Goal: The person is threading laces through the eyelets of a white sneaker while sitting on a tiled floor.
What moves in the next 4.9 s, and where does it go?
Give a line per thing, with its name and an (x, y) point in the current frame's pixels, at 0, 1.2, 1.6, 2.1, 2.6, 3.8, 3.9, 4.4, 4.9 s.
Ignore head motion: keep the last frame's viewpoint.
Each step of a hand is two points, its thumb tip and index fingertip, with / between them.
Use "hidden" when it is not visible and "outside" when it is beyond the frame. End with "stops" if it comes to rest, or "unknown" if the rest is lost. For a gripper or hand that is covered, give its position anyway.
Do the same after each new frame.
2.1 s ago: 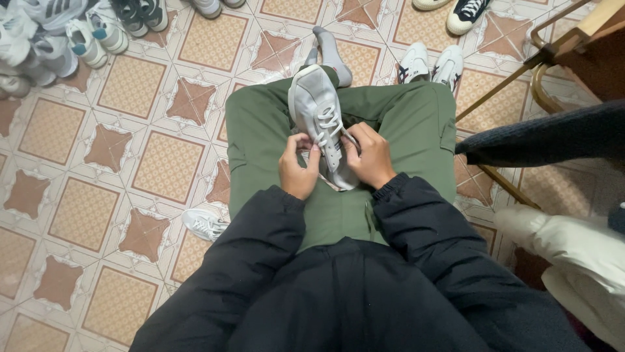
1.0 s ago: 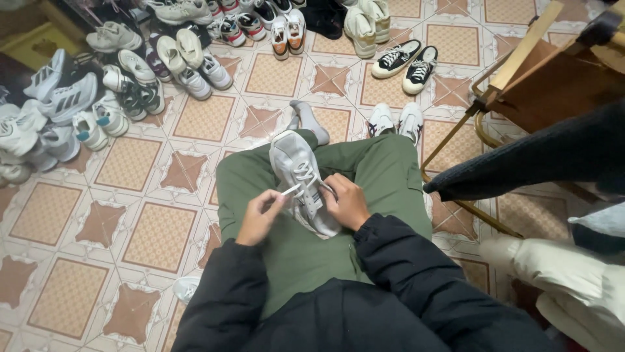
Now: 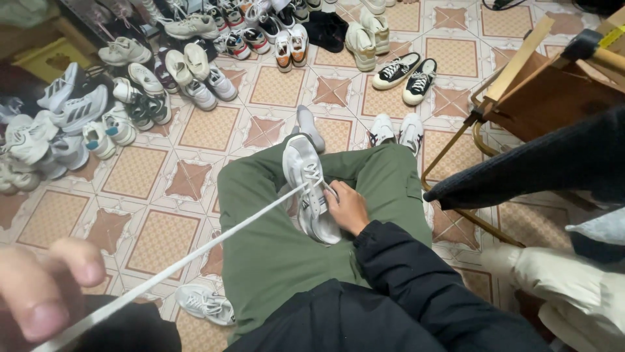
white sneaker: (310, 188) (295, 181) (295, 182) (294, 188) (289, 188) (292, 191) stops
white shoelace: (273, 204) (294, 180) (294, 182) (293, 186) (290, 187) (292, 191) stops
left hand: outside/(8, 328) (294, 188)/(292, 180) (304, 194)/(301, 190) (303, 197)/(301, 198) (302, 198)/(299, 199) (301, 199)/(298, 202) stops
right hand: (327, 193)/(330, 193) (311, 193)/(317, 196) (313, 193)/(310, 185) (315, 196)/(311, 194) (313, 201)/(305, 190) (314, 208)/(311, 202) (313, 210)/(311, 203) (307, 214)/(308, 206) (310, 200)/(308, 198)

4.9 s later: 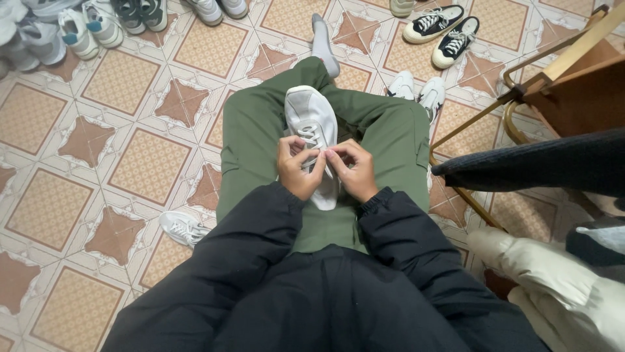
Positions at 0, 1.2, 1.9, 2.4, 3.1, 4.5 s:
white shoelace: (314, 143) (325, 144) (336, 146) (316, 138) (321, 137) (329, 149)
right hand: (329, 152)/(327, 150) (348, 143)/(346, 151) (389, 136)/(383, 143) (330, 147)/(332, 140) (335, 149)/(339, 160) (356, 150)/(359, 140)

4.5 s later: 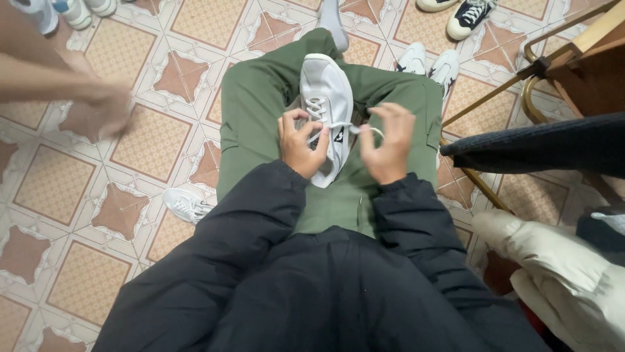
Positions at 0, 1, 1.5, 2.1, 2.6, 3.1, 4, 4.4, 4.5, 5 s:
white shoelace: (334, 123) (328, 119) (333, 128) (334, 130) (332, 131) (336, 142) (327, 117) (329, 121) stops
left hand: (327, 128)/(321, 132) (333, 129)/(325, 131) (333, 129)/(327, 131) (333, 130)/(326, 132) (331, 130)/(326, 132) (328, 129)/(323, 132) (330, 142)/(326, 134) (322, 134)/(322, 136) (323, 131)/(321, 132) (327, 128)/(318, 123)
right hand: (363, 125)/(367, 114) (346, 134)/(344, 143) (367, 146)/(365, 156) (394, 159)/(389, 170) (393, 182)/(390, 190) (377, 136)/(376, 124) (336, 133)/(337, 132) (338, 133)/(341, 140) (340, 133)/(342, 141) (347, 133)/(348, 140)

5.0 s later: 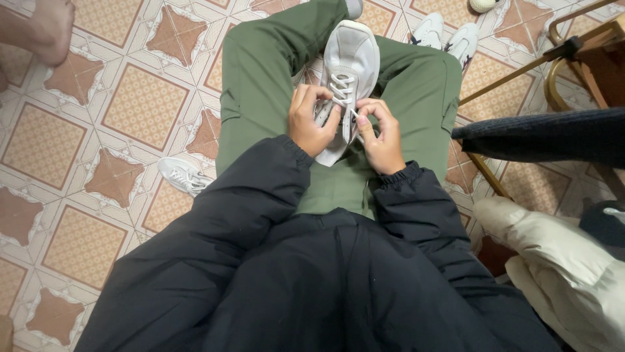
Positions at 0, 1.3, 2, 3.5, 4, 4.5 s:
white shoelace: (344, 98) (351, 98) (353, 98) (370, 108) (375, 109) (374, 113)
left hand: (338, 107)/(330, 101) (327, 121)/(331, 99) (329, 119)/(320, 112) (329, 115)/(325, 111) stops
right hand: (360, 114)/(360, 121) (363, 108)/(361, 120) (368, 107)/(363, 119) outside/(623, 190) (558, 237)/(552, 241) (576, 195)/(601, 181)

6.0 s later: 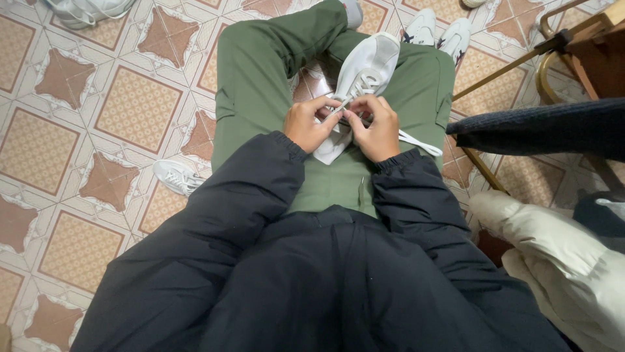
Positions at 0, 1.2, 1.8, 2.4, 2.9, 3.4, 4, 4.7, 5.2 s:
left hand: (338, 118)/(340, 107) (337, 120)/(340, 108) (329, 116)/(336, 102) (333, 111)/(338, 100) (334, 115)/(342, 104) (333, 116)/(342, 104) (334, 118)/(342, 103) (342, 102)/(343, 99) (345, 97)/(341, 101)

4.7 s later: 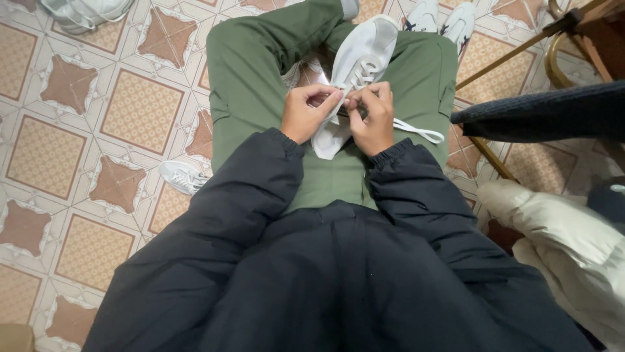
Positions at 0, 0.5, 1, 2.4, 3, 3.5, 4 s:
white shoelace: (358, 82) (358, 78) (352, 79) (351, 96) (348, 89) (335, 80) (353, 92)
left hand: (339, 96)/(340, 93) (341, 91)/(338, 95) (336, 88)/(333, 88) (347, 101)/(343, 109) (326, 107)/(327, 115) (262, 77)/(270, 76) (333, 107)/(332, 92)
right hand: (345, 98)/(354, 111) (343, 103)/(350, 97) (340, 104)/(343, 86) (347, 105)/(359, 88) (351, 106)/(361, 90) stops

